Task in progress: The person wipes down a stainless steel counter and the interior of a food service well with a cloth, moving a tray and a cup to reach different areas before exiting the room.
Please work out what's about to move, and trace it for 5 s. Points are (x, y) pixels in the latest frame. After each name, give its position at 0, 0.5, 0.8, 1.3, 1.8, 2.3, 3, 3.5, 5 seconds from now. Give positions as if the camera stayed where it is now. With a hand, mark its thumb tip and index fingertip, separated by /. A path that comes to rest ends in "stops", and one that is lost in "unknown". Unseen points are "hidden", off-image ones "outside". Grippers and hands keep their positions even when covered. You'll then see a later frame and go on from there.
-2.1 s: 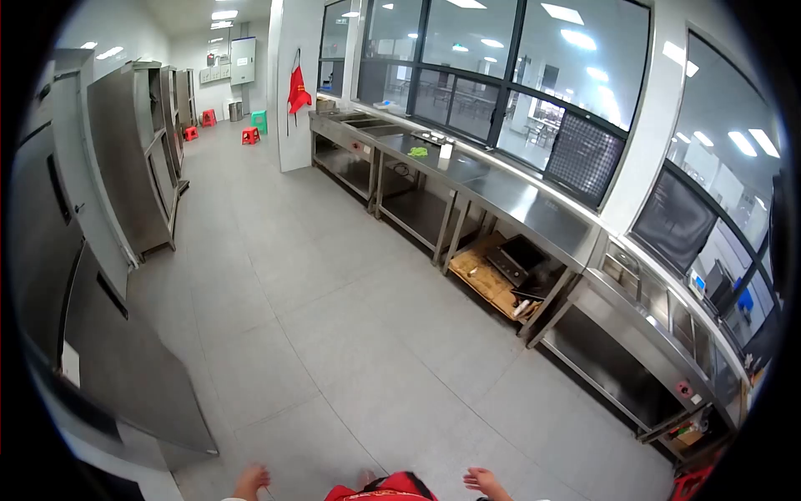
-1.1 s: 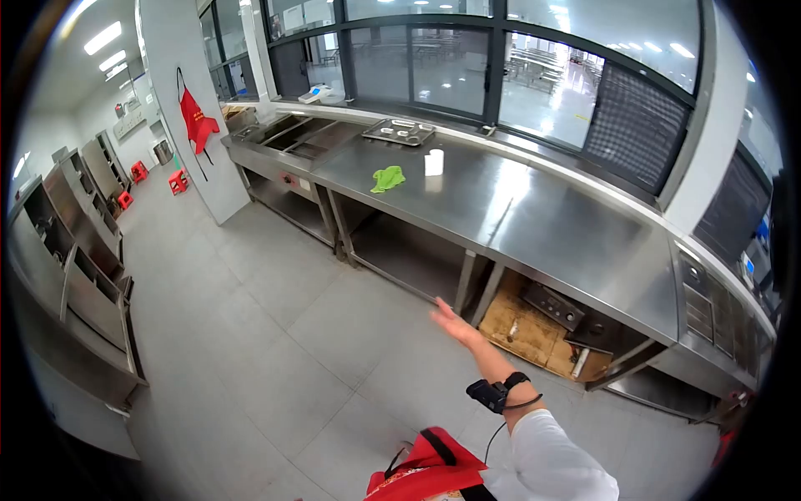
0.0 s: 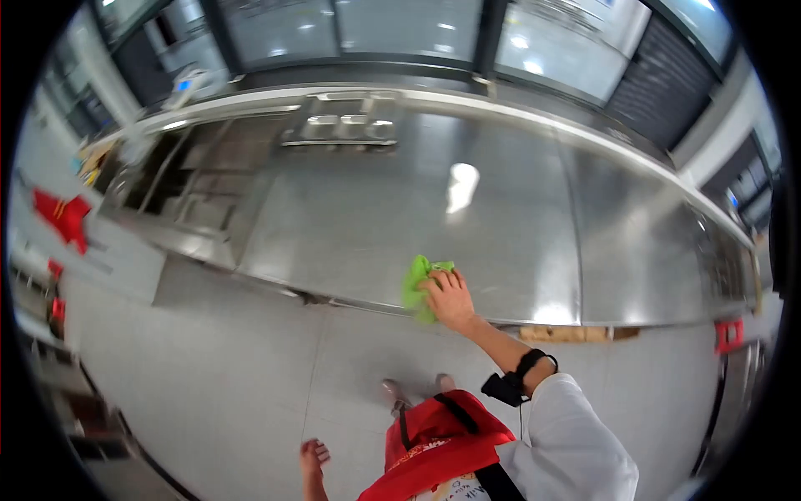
green cloth: (425, 286) (561, 252) (582, 253) (573, 204) (617, 229) (637, 224) (661, 297) (670, 302) (670, 252)
left hand: (314, 444)/(318, 443) (398, 314)/(395, 301) (472, 281)/(469, 259) (486, 272)/(472, 256) (481, 274)/(471, 257) (481, 273)/(471, 257) (482, 272)/(469, 258) (635, 299)/(628, 283) (645, 251)/(638, 242)
right hand: (434, 292)/(428, 278) (562, 273)/(570, 257) (596, 270)/(598, 251) (596, 212)/(596, 200) (630, 233)/(629, 221) (640, 229)/(640, 218) (654, 306)/(661, 297) (673, 311)/(680, 300) (682, 257)/(680, 245)

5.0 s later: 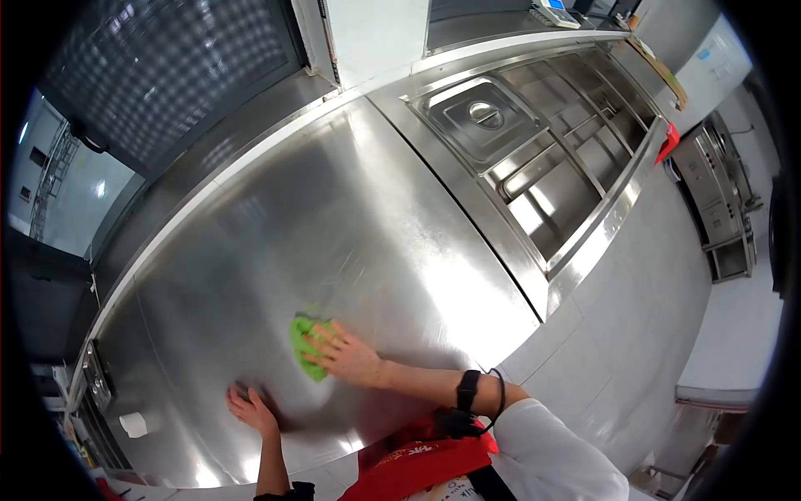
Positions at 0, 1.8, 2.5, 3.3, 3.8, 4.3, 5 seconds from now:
green cloth: (310, 344) (280, 158) (173, 373) (203, 204) (141, 392) (250, 327) (113, 307)
left hand: (250, 391)/(233, 387) (257, 388)/(232, 384) (176, 413)/(165, 408) (170, 414)/(158, 411) (165, 424)/(154, 418) (139, 440)/(128, 436) (128, 428)/(121, 421)
right hand: (334, 350)/(315, 329) (289, 176)/(281, 160) (190, 382)/(175, 372) (207, 228)/(203, 204) (155, 401)/(141, 394) (242, 330)/(249, 315) (119, 321)/(112, 307)

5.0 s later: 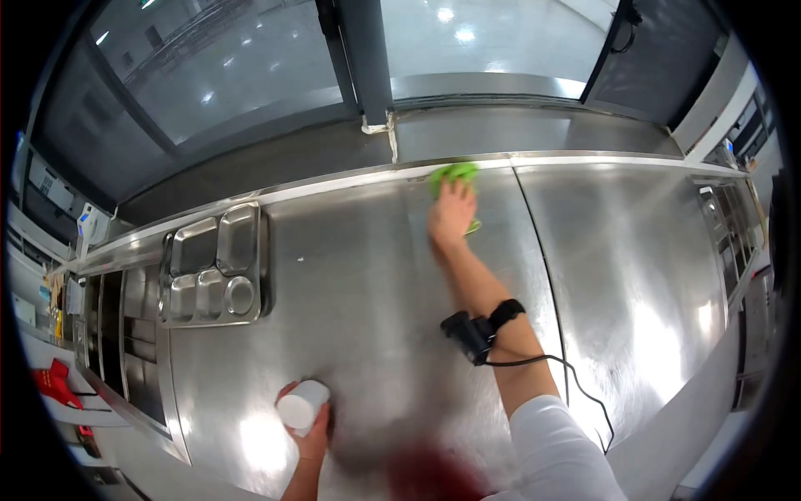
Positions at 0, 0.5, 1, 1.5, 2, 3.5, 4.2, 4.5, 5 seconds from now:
green cloth: (453, 179) (426, 183) (313, 257) (599, 141) (481, 136) (276, 295) (223, 402) (398, 333) (261, 422)
white cup: (303, 405) (248, 411) (249, 411) (247, 413) (248, 417) (205, 432) (192, 442) (196, 455) (201, 451)
left hand: (326, 408)/(294, 386) (268, 416)/(249, 403) (269, 415)/(253, 403) (267, 416)/(253, 404) (268, 419)/(253, 409) (219, 438)/(200, 423) (205, 446)/(189, 429) (208, 455)/(189, 442) (215, 451)/(206, 442)
right hand: (440, 205)/(445, 178) (428, 199)/(414, 179) (341, 264)/(310, 250) (600, 153)/(604, 134) (502, 146)/(484, 133) (293, 314)/(273, 292) (237, 397)/(219, 388) (400, 343)/(385, 313) (291, 425)/(271, 406)

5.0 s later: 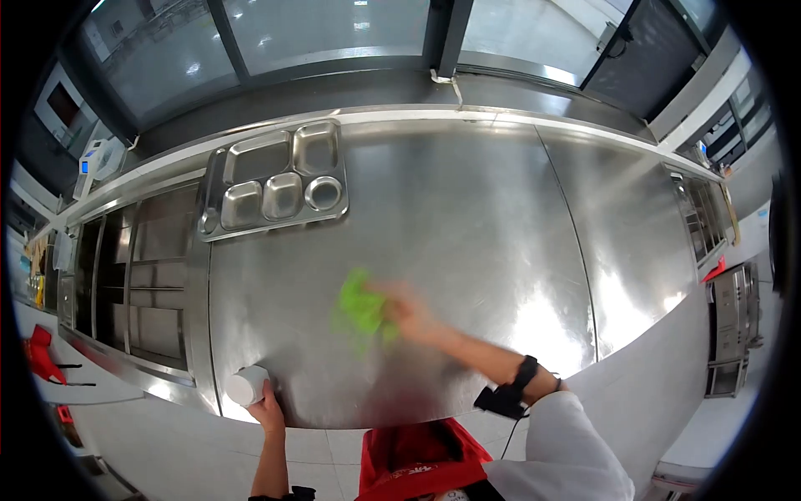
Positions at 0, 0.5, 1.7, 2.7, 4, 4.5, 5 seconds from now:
green cloth: (363, 304) (343, 240) (520, 329) (606, 305) (245, 411) (181, 426) (177, 258)
white cup: (247, 386) (248, 386) (249, 386) (246, 384) (182, 458) (177, 485) (127, 421)
left hand: (265, 382)/(251, 374) (263, 382)/(253, 375) (271, 387)/(263, 381) (266, 384)/(255, 379) (194, 461)/(190, 454) (185, 484)/(181, 481) (136, 419)/(132, 415)
right hand: (397, 300)/(382, 279) (369, 254)/(353, 243) (529, 341)/(529, 319) (608, 314)/(609, 296) (268, 427)/(249, 415) (199, 435)/(181, 426) (177, 268)/(175, 246)

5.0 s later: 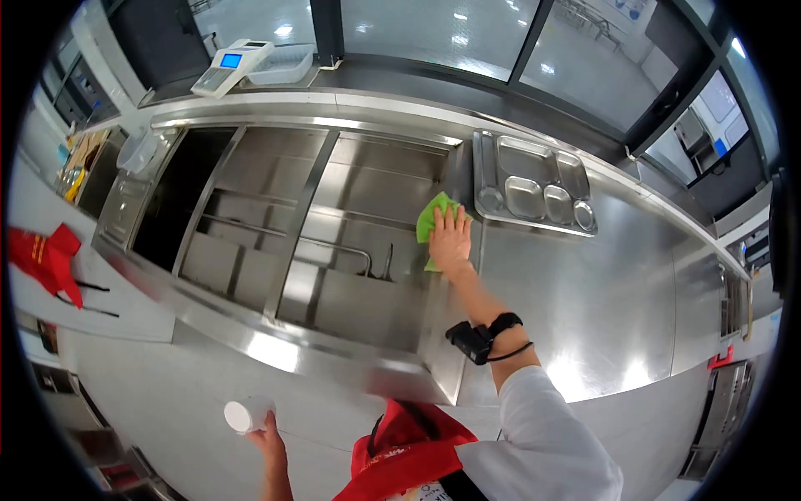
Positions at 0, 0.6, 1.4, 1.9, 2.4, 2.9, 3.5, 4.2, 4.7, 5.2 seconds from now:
green cloth: (437, 220) (440, 162) (274, 328) (210, 322) (413, 365) (269, 253) (281, 109) (285, 109) (440, 130) (428, 248)
white cup: (247, 415) (224, 348) (151, 338) (142, 328) (153, 276) (170, 235) (172, 240) (170, 240) (168, 251) (172, 238)
left hand: (269, 413)/(256, 405) (240, 352)/(226, 334) (165, 342)/(163, 335) (154, 333)/(152, 325) (164, 283)/(165, 277) (178, 240)/(173, 232) (182, 241)/(175, 232) (182, 241)/(175, 233) (180, 257)/(174, 249) (183, 241)/(183, 238)
right hand: (433, 232)/(439, 207) (441, 175)/(446, 152) (275, 352)/(275, 328) (215, 346)/(207, 322) (394, 384)/(408, 367) (280, 272)/(265, 248) (287, 114)/(281, 105) (282, 123)/(280, 118) (439, 140)/(438, 129) (425, 266)/(426, 248)

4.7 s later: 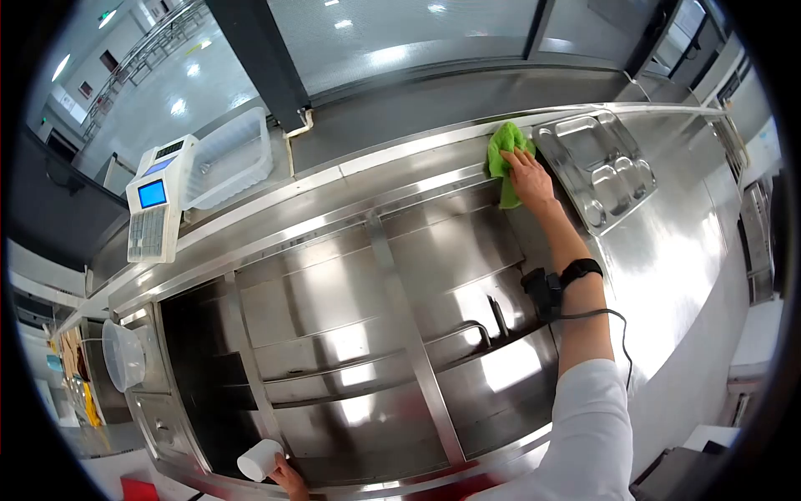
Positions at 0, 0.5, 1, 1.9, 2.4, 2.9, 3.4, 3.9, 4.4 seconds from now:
green cloth: (508, 155) (579, 307) (419, 493) (215, 278) (259, 455) (301, 472) (256, 443) (212, 281) (176, 268)
white cup: (260, 460) (262, 456) (209, 479) (222, 483) (211, 484) (211, 483) (206, 482) (193, 469) (194, 467)
left hand: (279, 456)/(262, 451) (278, 452)/(271, 445) (224, 478)/(209, 469) (230, 479)/(214, 471) (224, 484)/(197, 473) (223, 487)/(198, 474) (218, 482)/(193, 471) (203, 467)/(181, 457) (200, 462)/(193, 457)
right hand: (513, 169)/(504, 155) (583, 325)/(577, 308) outside/(420, 498) (217, 278)/(214, 271) (264, 457)/(259, 454) (306, 477)/(302, 459) (263, 449)/(254, 439) (217, 281)/(212, 274) (179, 270)/(178, 258)

